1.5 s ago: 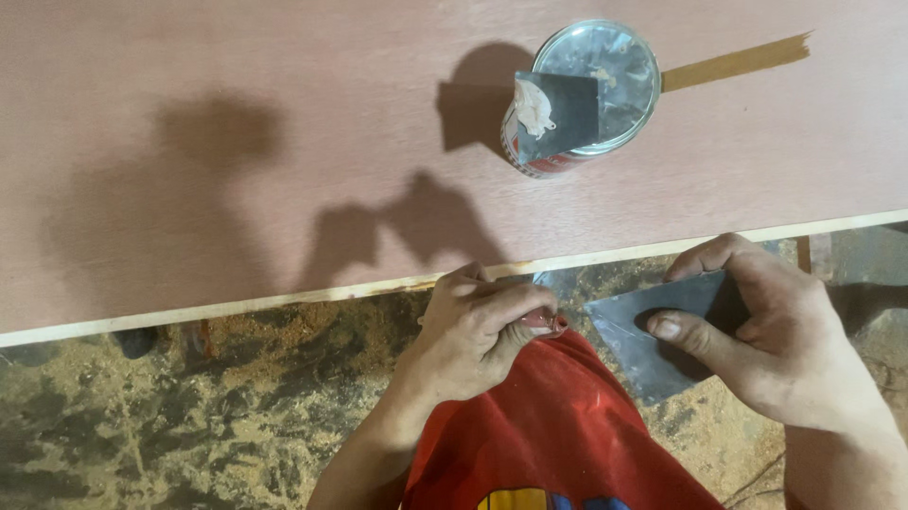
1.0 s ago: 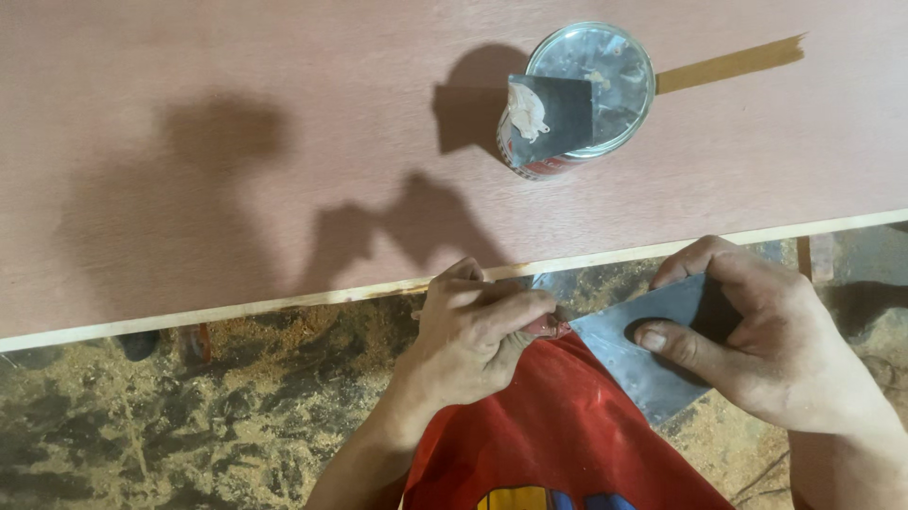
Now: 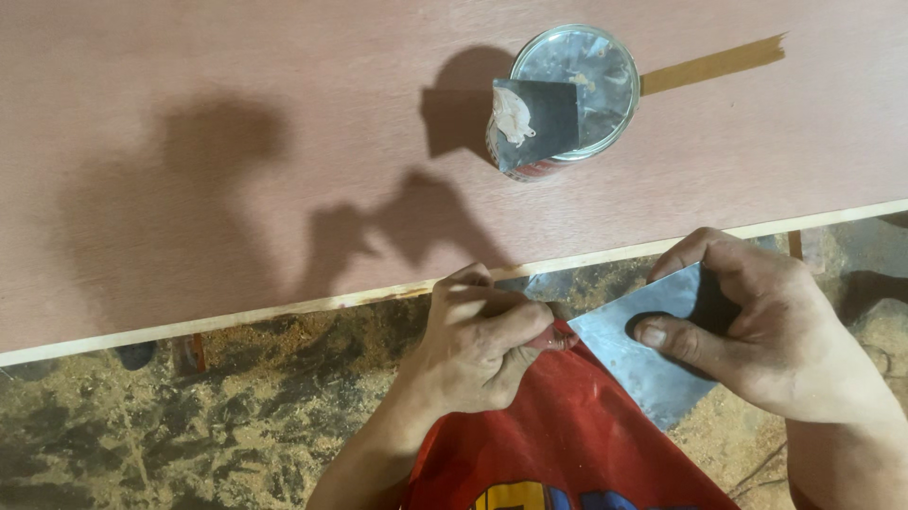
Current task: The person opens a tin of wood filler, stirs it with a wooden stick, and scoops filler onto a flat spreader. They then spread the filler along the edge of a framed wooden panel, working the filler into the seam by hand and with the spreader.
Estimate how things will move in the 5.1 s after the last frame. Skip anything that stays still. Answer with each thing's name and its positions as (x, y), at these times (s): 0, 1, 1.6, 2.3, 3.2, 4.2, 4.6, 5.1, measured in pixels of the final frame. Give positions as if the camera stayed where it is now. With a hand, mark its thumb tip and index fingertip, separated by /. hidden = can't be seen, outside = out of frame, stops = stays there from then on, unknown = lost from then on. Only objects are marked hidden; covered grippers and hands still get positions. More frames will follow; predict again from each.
metal spreader with blob of filler: (533, 122) (533, 122) (533, 122) (533, 122) (533, 122) (498, 142) (490, 194) (808, 231)
plain metal spreader: (648, 341) (647, 332) (644, 330) (647, 341) (687, 326) (708, 257) (750, 296) outside
red hardener tube: (549, 337) (555, 319) (553, 306) (561, 318) hidden hidden hidden (466, 217)
left hand: (539, 322)/(530, 343) (543, 317)/(561, 309) (539, 306)/(549, 311) (557, 331)/(551, 336) (558, 301)/(569, 288) (481, 186)/(461, 168) (450, 216)/(443, 192) (695, 224)/(696, 203)
right hand: (654, 336)/(653, 295) (651, 320)/(652, 284) (639, 315)/(642, 282) (641, 328)/(647, 293) (693, 308)/(685, 281) (731, 250)/(739, 235) (803, 305)/(811, 287) outside

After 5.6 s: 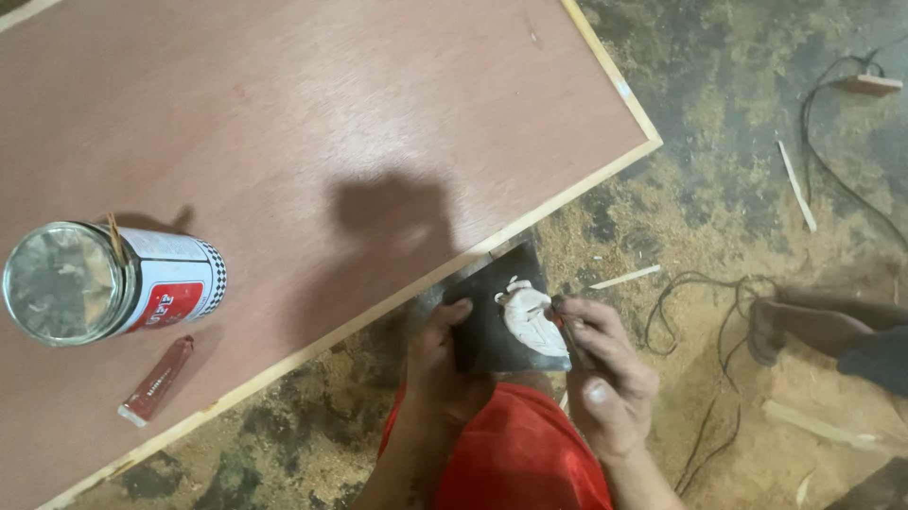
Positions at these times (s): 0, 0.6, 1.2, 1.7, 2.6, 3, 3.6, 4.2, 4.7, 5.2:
metal spreader with blob of filler: (504, 315) (475, 186) (536, 124) (663, 73) (632, 90) (588, 106) (560, 104) (559, 112) (557, 113) (524, 115)
plain metal spreader: (572, 340) (599, 257) (595, 272) (795, 45) (710, 43) (680, 53) (662, 59) (674, 83) (671, 68) (619, 84)
left hand: (460, 303)/(484, 286) (440, 209)/(474, 190) (490, 185)/(489, 159) (593, 135)/(598, 107) (575, 120)/(569, 101) (547, 122)/(542, 110) (535, 113)/(545, 100) (540, 130)/(551, 124) (552, 144)/(555, 142) (527, 154)/(543, 142)
right hand: (588, 387)/(574, 332) (591, 264)/(571, 248) (650, 250)/(618, 258) (778, 31)/outside (697, 46)/outside (670, 50)/outside (654, 62)/(621, 13) (662, 83)/(636, 40) (680, 66)/(656, 23) (635, 95)/(609, 105)

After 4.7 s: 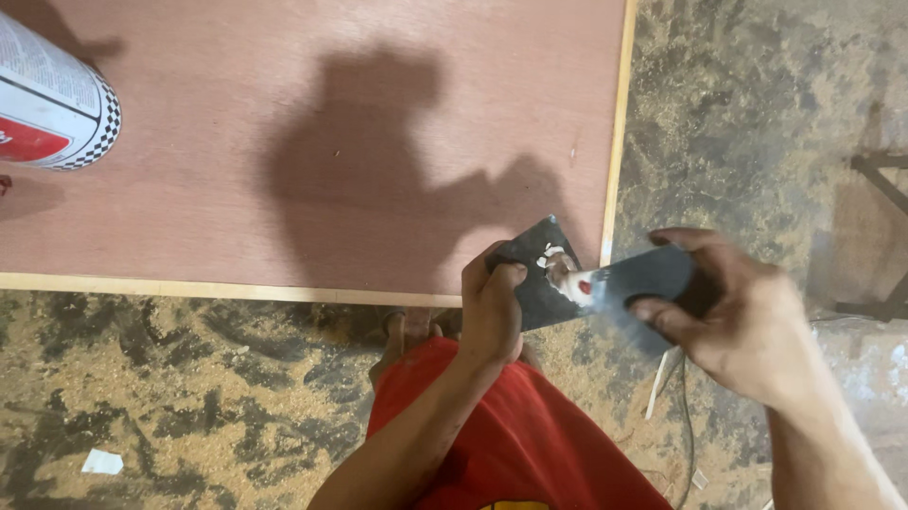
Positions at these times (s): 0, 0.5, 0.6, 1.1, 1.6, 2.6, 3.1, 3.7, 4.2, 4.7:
metal spreader with blob of filler: (542, 273) (522, 269) (519, 268) (510, 260) (510, 265) (543, 273) (577, 283) (553, 255) (585, 252) (541, 234)
plain metal spreader: (648, 295) (606, 292) (580, 287) (549, 306) (578, 291) (690, 296) (667, 347) (688, 302) (672, 335) hidden
left hand: (518, 271)/(522, 274) (492, 275)/(512, 275) (489, 279)/(515, 265) (479, 274)/(507, 262) (480, 259)/(510, 251) (497, 264)/(508, 258) (530, 248)/(560, 247) (500, 234)/(515, 234) (546, 255)/(560, 274) (519, 244)/(504, 228)
right hand: (656, 300)/(663, 251) (611, 310)/(586, 302) (619, 318)/(586, 318) (598, 347)/(579, 332) (587, 329)/(584, 302) (720, 327)/(733, 315) (657, 381)/(674, 364) (708, 319)/(703, 298) (705, 345)/(693, 320) (789, 412)/(772, 419)

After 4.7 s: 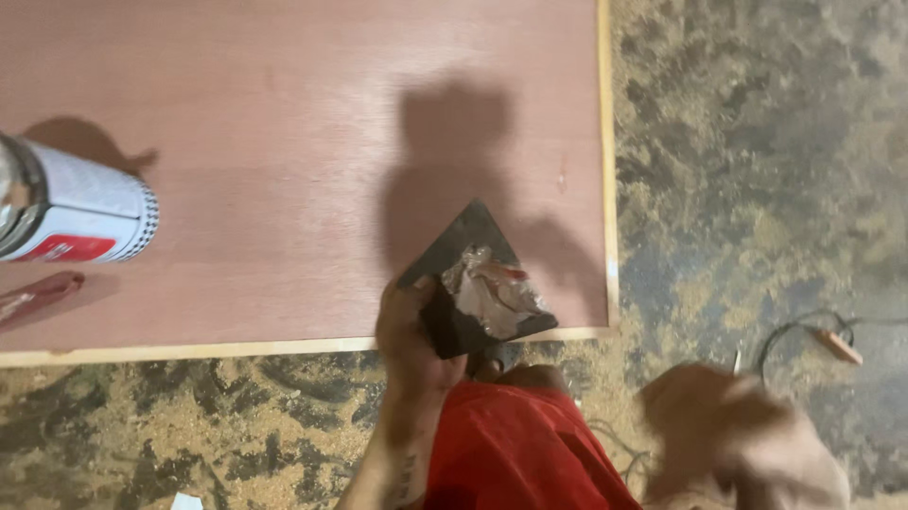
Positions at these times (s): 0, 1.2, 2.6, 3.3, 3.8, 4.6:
metal spreader with blob of filler: (475, 283) (601, 235) (656, 161) (622, 187) (643, 230) (645, 198)
plain metal spreader: hidden hidden (670, 62) (673, 149) (681, 180) (745, 167)
left hand: (453, 295)/(441, 282) (571, 233)/(552, 228) (663, 194)/(647, 190) (611, 222)/(615, 198) (640, 265)/(640, 239) (628, 230)/(645, 210)
right hand: (716, 448)/(694, 457) (896, 61)/(868, 102) (666, 66)/(639, 56) (708, 102)/(692, 119) (711, 159)/(691, 187) (764, 168)/(760, 174)

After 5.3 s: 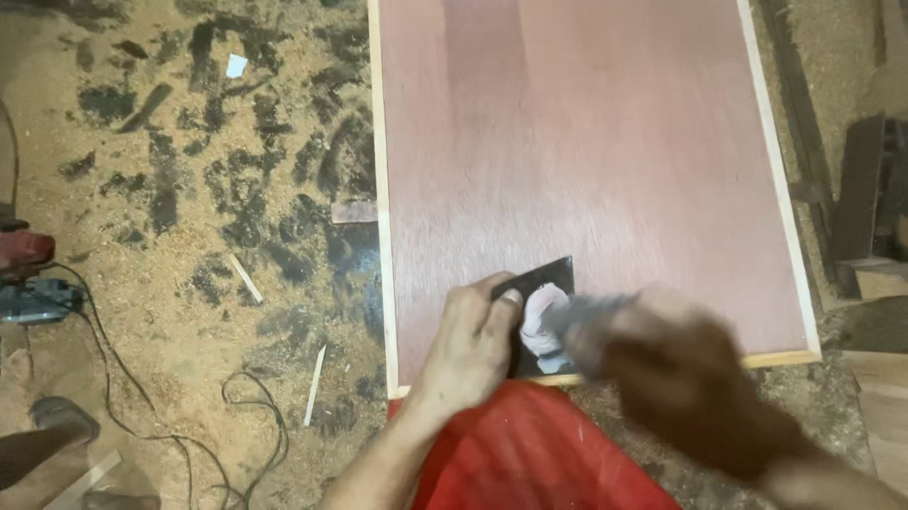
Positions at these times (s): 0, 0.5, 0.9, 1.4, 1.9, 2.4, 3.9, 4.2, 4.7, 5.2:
metal spreader with blob of filler: (538, 317) (527, 323) (518, 321) (533, 328) (543, 330) (550, 339) (541, 326) (538, 329) (543, 326) (541, 317)
plain metal spreader: (585, 323) (579, 321) (586, 335) (604, 345) (610, 347) (618, 350) (625, 371) (614, 369) (639, 387) (644, 352)
left hand: (505, 291)/(518, 313) (494, 297)/(512, 324) (490, 299)/(504, 323) (506, 307)/(523, 331) (518, 307)/(524, 328) (526, 313)/(537, 333) (508, 304)/(522, 323) (502, 294)/(537, 294) (506, 289)/(542, 291) (505, 285)/(530, 281)
right hand: (591, 330)/(583, 336) (599, 337)/(576, 326) (597, 330)/(576, 324) (618, 339)/(599, 341) (615, 342)/(607, 341) (608, 358)/(604, 357) (637, 374)/(637, 366) (598, 390)/(611, 388) (630, 427)/(633, 401) (655, 335)/(643, 299)

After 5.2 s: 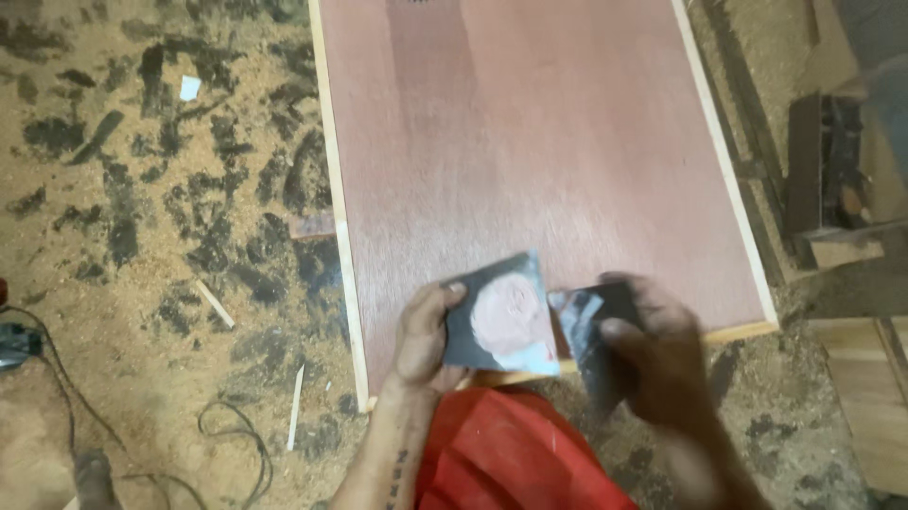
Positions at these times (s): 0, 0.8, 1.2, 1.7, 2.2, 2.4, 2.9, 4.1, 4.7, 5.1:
metal spreader with blob of filler: (498, 315) (497, 310) (496, 298) (495, 310) (476, 305) (488, 336) (501, 338) (490, 315) (479, 331) (471, 335)
plain metal spreader: (597, 340) (596, 326) (569, 372) (580, 330) (582, 357) (620, 328) (597, 343) (570, 362) (509, 343) (510, 345)
left hand: (459, 285)/(484, 279) (449, 293)/(471, 298) (450, 291)/(465, 304) (454, 294)/(466, 314) (436, 286)/(454, 300) (455, 299)/(470, 318) (466, 313)/(474, 329) (461, 313)/(467, 320) (453, 321)/(454, 333) (447, 318)/(452, 334)
right hand: (604, 321)/(594, 287) (617, 325)/(631, 306) (582, 394)/(577, 370) (606, 335)/(608, 305) (608, 359)/(602, 346) (630, 309)/(642, 262) (597, 324)/(610, 293) (568, 353)/(577, 313) (525, 361)/(510, 347) (506, 369)/(488, 353)

